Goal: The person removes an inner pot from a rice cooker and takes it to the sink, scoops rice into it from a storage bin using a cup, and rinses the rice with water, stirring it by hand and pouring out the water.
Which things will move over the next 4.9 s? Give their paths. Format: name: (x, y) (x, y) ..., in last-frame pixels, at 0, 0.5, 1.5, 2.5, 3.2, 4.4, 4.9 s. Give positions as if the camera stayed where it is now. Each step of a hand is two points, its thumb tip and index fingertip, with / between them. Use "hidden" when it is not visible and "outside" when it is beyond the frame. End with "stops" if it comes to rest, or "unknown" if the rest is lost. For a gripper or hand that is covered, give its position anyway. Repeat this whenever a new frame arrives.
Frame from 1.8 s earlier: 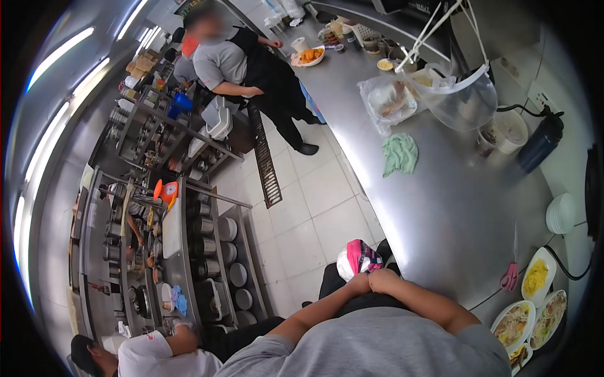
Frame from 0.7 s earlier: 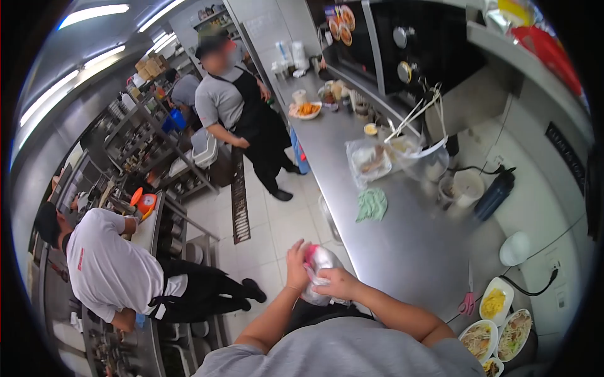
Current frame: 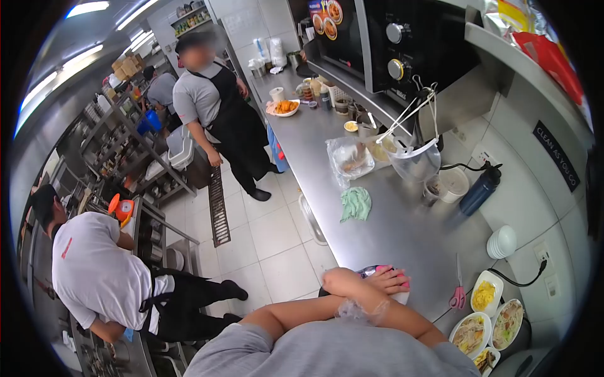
left hand: (393, 299)/(407, 287) (394, 293)/(407, 278) (392, 294)/(406, 281) (391, 294)/(404, 279) (391, 293)/(404, 279) (386, 293)/(399, 280) (386, 292)/(398, 278)

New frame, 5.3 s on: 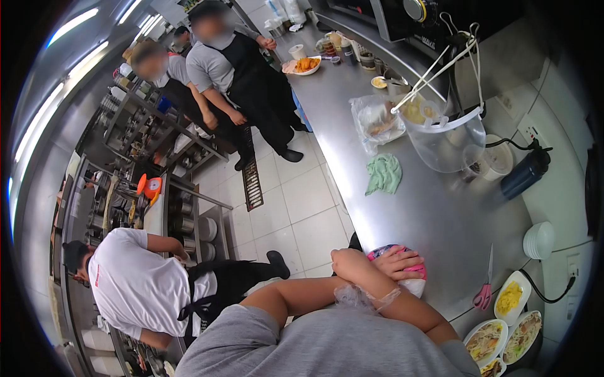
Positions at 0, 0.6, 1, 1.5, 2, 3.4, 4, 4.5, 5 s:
pink and white plastic bag: (402, 268) (403, 268) (405, 270) (407, 270) (406, 269) (407, 269) (308, 239) (252, 233) (306, 238)
left hand: (405, 287)/(420, 273) (405, 287)/(420, 273) (406, 286)/(422, 273) (408, 286)/(424, 273) (407, 285)/(423, 272) (407, 285)/(424, 271) (287, 215)/(298, 214) (291, 234)/(293, 219) (308, 232)/(313, 229)
right hand: (335, 262)/(338, 261) (338, 261)/(336, 260) (337, 257)/(327, 255) (337, 260)/(328, 257) (327, 271)/(336, 269) (331, 265)/(335, 262) (401, 250)/(400, 248) (245, 250)/(237, 232) (313, 266)/(315, 265)

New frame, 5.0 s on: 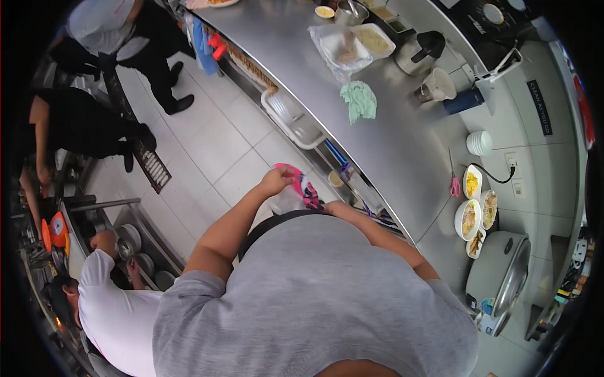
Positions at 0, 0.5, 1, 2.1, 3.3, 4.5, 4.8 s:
pink and white plastic bag: (294, 189) (286, 208) (339, 164) (342, 176) hidden hidden hidden
left hand: (293, 182)/(294, 176) (266, 197)/(272, 209) (271, 206)/(268, 205) (233, 196)/(231, 191) (283, 241)/(277, 241) (415, 293)/(415, 290) (439, 302)/(447, 304)
right hand: (322, 214)/(320, 212) (300, 209)/(292, 206) (343, 168)/(344, 166) (363, 169)/(359, 169) (320, 200)/(318, 203) (410, 313)/(410, 310) (343, 336)/(340, 336)

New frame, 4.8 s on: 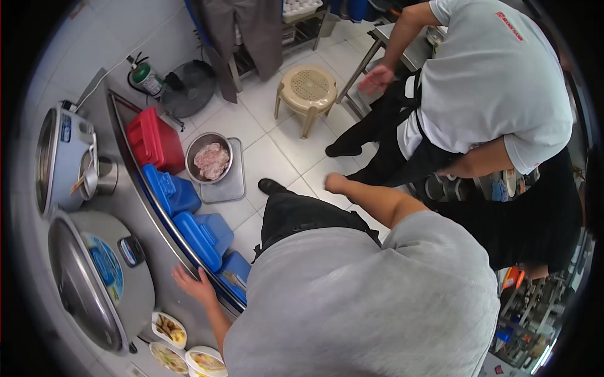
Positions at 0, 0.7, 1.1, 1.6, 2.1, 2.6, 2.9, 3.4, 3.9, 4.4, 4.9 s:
smaller steel rice cooker lid: (45, 160) hidden hidden (41, 144) hidden (57, 268) (65, 293) (58, 288) stops
left hand: (199, 270)/(182, 265) (198, 257)/(179, 253) (168, 203)/(156, 196) (83, 181)/(75, 184) (60, 136)/(52, 144) (144, 144)/(138, 161) (166, 143)/(164, 160) (136, 144)/(135, 157) (158, 125)/(159, 136) (175, 152)/(178, 164) (433, 253)/(311, 276)
right hand: (327, 188)/(331, 188) (353, 89)/(351, 86) (152, 103)/(149, 103) (51, 130)/(50, 128) unknown

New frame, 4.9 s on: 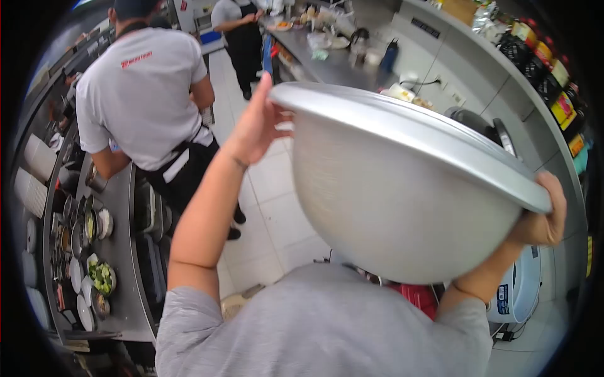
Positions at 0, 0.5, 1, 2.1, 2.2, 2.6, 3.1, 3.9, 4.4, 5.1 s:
rice cooker inner pot: (408, 179) (287, 136) (267, 94) (217, 65) (214, 60) (206, 57) (205, 56) (210, 27) (205, 17) (210, 6)
left hand: (266, 79)/(300, 96) (240, 136)/(243, 136) (233, 117)/(234, 119) (192, 41)/(190, 34) (192, 34)/(191, 29) (186, 33)/(188, 33) (176, 46)/(175, 46) (195, 38)/(196, 38) (194, 25)/(196, 27) (205, 8)/(205, 9)
right hand: (537, 187)/(546, 175) (330, 135)/(327, 127) (298, 98)/(294, 99) (223, 76)/(223, 75) (219, 70)/(219, 69) (212, 62)/(212, 62) (210, 58)/(211, 57) (213, 33)/(214, 33) (210, 22)/(209, 23) (215, 10)/(214, 10)

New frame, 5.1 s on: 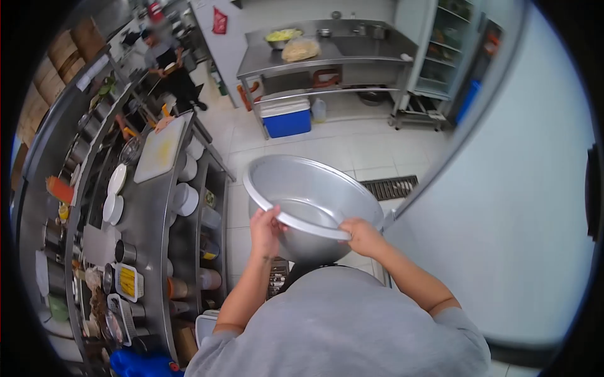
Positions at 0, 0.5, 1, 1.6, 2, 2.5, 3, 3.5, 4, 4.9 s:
rice cooker inner pot: (311, 207) (307, 64) (353, 13) (359, 38) (363, 47) (359, 38) (358, 30) (358, 31) (335, 29) (327, 37)
small steel bowl with food scraps: (325, 33) (325, 33) (325, 33) (325, 33) (325, 33) (325, 33) (325, 33) (318, 36) (327, 44) (269, 55)
left hand: (277, 209)/(277, 209) (314, 18)/(313, 22) outside (344, 14)/(344, 16) (347, 27)/(348, 29) (333, 20)/(333, 23) (321, 33)/(320, 37) (317, 39)/(316, 41) (328, 48)/(327, 49) (266, 61)/(267, 62)
right hand: (345, 240)/(342, 235) (332, 61)/(335, 59) (357, 16)/(358, 13) (363, 21)/(363, 21) (367, 29)/(366, 29) (367, 17)/(363, 15) (366, 15)/(364, 13) (365, 14)/(364, 12) (343, 16)/(340, 14) (359, 29)/(356, 25)

